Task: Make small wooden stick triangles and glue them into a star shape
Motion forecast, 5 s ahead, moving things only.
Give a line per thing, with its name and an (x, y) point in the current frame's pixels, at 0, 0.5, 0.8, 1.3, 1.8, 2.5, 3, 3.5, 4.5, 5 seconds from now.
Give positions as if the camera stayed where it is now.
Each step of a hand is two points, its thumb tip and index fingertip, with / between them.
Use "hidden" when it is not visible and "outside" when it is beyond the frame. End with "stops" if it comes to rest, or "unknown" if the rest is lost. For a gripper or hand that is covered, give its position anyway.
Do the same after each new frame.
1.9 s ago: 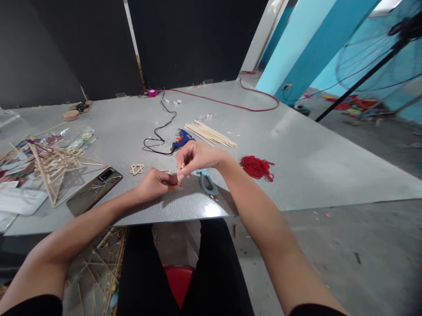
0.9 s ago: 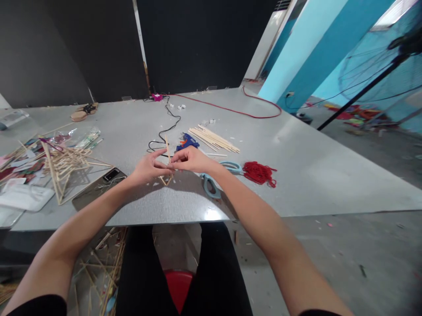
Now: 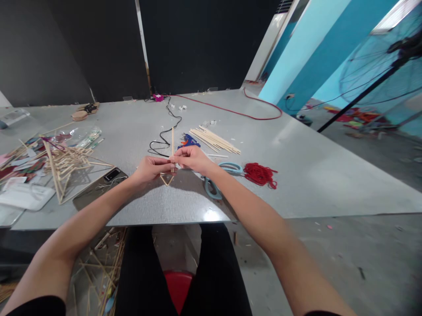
long wooden stick: (173, 147) (173, 147) (170, 147) (166, 141) (165, 142) (164, 144) (165, 144) (163, 143) (173, 148) (191, 175)
light blue scissors: (224, 169) (224, 169) (224, 169) (224, 169) (204, 169) (197, 171) (198, 174) (200, 175) (194, 165) (190, 158)
left hand: (176, 166)/(176, 168) (175, 164)/(176, 166) (175, 162)/(175, 166) (169, 157)/(169, 160) (168, 157)/(169, 160) (168, 159)/(168, 162) (168, 161)/(168, 162) (166, 159)/(168, 162) (170, 164)/(171, 166) (168, 171)/(174, 171)
right hand: (167, 160)/(174, 163) (167, 160)/(173, 162) (175, 144)/(173, 153) (205, 165)/(204, 154) (210, 178)/(218, 165) (209, 176)/(205, 171) (201, 185)/(213, 169) (210, 181)/(216, 181) unknown

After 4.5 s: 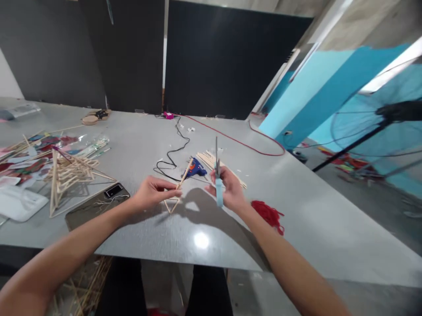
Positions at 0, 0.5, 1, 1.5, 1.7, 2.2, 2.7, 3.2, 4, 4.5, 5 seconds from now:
long wooden stick: (185, 174) (203, 208) (206, 196) (199, 190) (201, 196) (204, 201) (206, 203) (203, 192) (200, 186) (199, 185) (206, 195)
light blue scissors: (206, 197) (204, 190) (203, 191) (202, 193) (201, 194) (197, 198) stops
left hand: (181, 191)/(181, 192) (178, 199)/(184, 199) (185, 199)/(188, 198) (185, 198)/(187, 199) (183, 198)/(186, 201) (183, 201)/(185, 204) (183, 202)/(184, 206) (185, 199)/(185, 200) (184, 199)/(186, 197) (185, 200)/(186, 201) (186, 201)/(190, 201)

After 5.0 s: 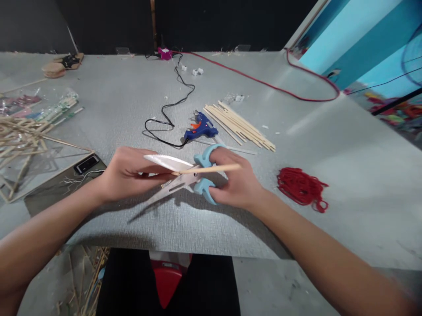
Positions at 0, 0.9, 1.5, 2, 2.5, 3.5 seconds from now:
long wooden stick: (207, 169) (220, 185) (243, 182) (210, 166) (225, 184) (213, 181)
light blue scissors: (193, 175) (195, 182) (199, 189) (204, 178) hidden hidden
short wooden stick piece: hidden hidden (181, 180) (173, 171) (177, 182) (171, 179)
left hand: (174, 181)/(180, 181) (175, 188)/(180, 191) (188, 190)/(180, 198) (180, 180)/(170, 195) (183, 197)/(178, 204) (176, 193)/(174, 203)
right hand: (201, 182)/(203, 171) (203, 183)/(205, 178) (195, 190)/(190, 184) (190, 188)/(190, 185) unknown

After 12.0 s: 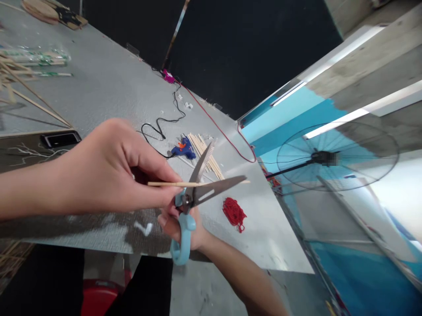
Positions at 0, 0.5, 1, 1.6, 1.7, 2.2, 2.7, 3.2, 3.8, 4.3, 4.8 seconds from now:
long wooden stick: (198, 183) (200, 181) (228, 172) (169, 134) (171, 136) (165, 127) (169, 140) (176, 148) (184, 144) stops
light blue scissors: (188, 202) (192, 197) (196, 192) (208, 199) (212, 198) (197, 179) (208, 189) (219, 199) stops
left hand: (188, 197)/(183, 195) (186, 196)/(187, 201) (193, 179)/(188, 184) (167, 134)/(163, 143) (166, 134)/(163, 142) (160, 128)/(157, 138) (162, 140)/(162, 145) (175, 163)/(172, 174) (176, 163)/(175, 171) stops

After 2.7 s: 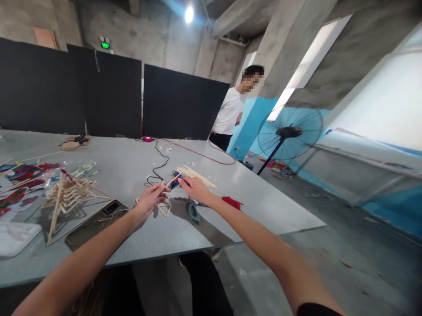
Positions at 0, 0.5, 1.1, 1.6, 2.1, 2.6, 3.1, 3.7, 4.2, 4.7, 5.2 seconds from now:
long wooden stick: (171, 183) (176, 185) (179, 181) (177, 183) (178, 183) (178, 182) (178, 182) (182, 184) (182, 188) (185, 181) (185, 183)
light blue scissors: (203, 199) (212, 202) stops
left hand: (168, 185)/(168, 187) (178, 192)/(180, 200) (179, 192)/(181, 197) (179, 193)/(182, 198) (179, 193)/(181, 197) (180, 193)/(181, 198) (181, 193)/(181, 198) (185, 198)/(181, 209) (188, 199)/(187, 210) (180, 189)/(180, 197) (178, 190)/(175, 197)
right hand: (179, 180)/(182, 190) (175, 183)/(171, 190) (178, 182)/(172, 188) (177, 183)/(170, 188) (178, 182)/(171, 188) (179, 182)/(171, 188) (178, 182)/(171, 188) (178, 180)/(178, 190) (178, 180)/(180, 192) (184, 179)/(178, 187) (177, 188)/(176, 190)

